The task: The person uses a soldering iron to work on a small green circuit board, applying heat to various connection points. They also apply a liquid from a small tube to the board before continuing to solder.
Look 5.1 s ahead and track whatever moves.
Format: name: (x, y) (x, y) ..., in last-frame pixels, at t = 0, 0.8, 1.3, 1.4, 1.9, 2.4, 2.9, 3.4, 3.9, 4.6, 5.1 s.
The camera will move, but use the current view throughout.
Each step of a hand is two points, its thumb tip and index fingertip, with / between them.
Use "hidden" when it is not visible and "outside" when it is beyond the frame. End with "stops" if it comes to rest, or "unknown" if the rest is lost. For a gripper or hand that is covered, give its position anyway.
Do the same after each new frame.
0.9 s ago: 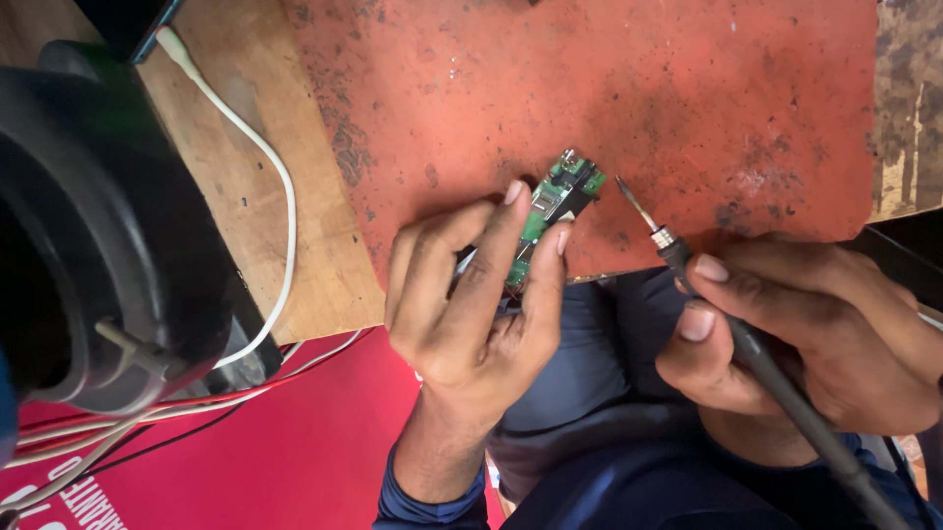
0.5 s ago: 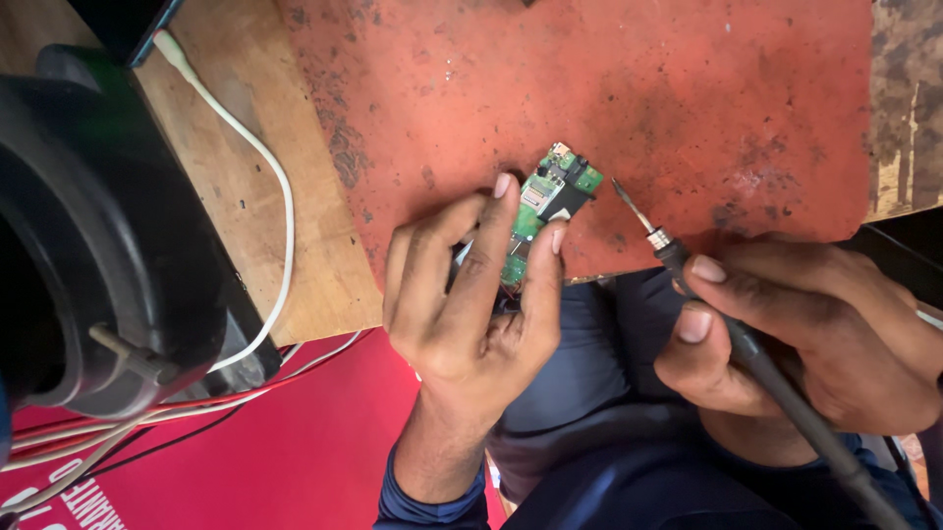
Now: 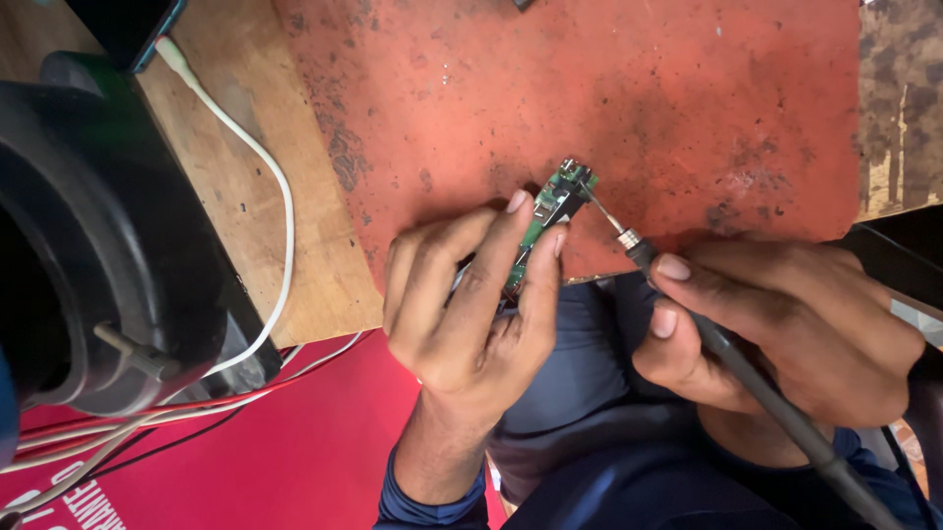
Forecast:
right hand: (657, 281)/(681, 262) (652, 278)/(664, 255) (650, 277)/(661, 255) (650, 276)/(661, 256) (671, 275)/(697, 250) (655, 280)/(670, 254) (652, 278)/(667, 253) (648, 276)/(663, 252) (650, 277)/(664, 252) (646, 278)/(668, 251) (641, 278)/(655, 254)

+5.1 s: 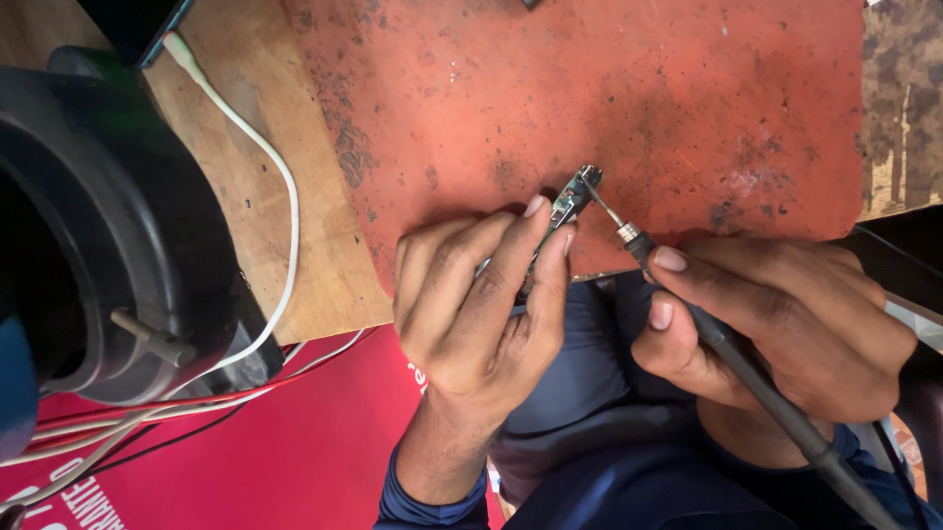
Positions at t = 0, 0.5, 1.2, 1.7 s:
soldering iron with dark handle: (737, 356) (739, 353) (761, 347) (758, 350)
right hand: (654, 279)/(669, 255) (647, 284)/(664, 259) (694, 294)/(723, 255) (698, 293)/(721, 257)

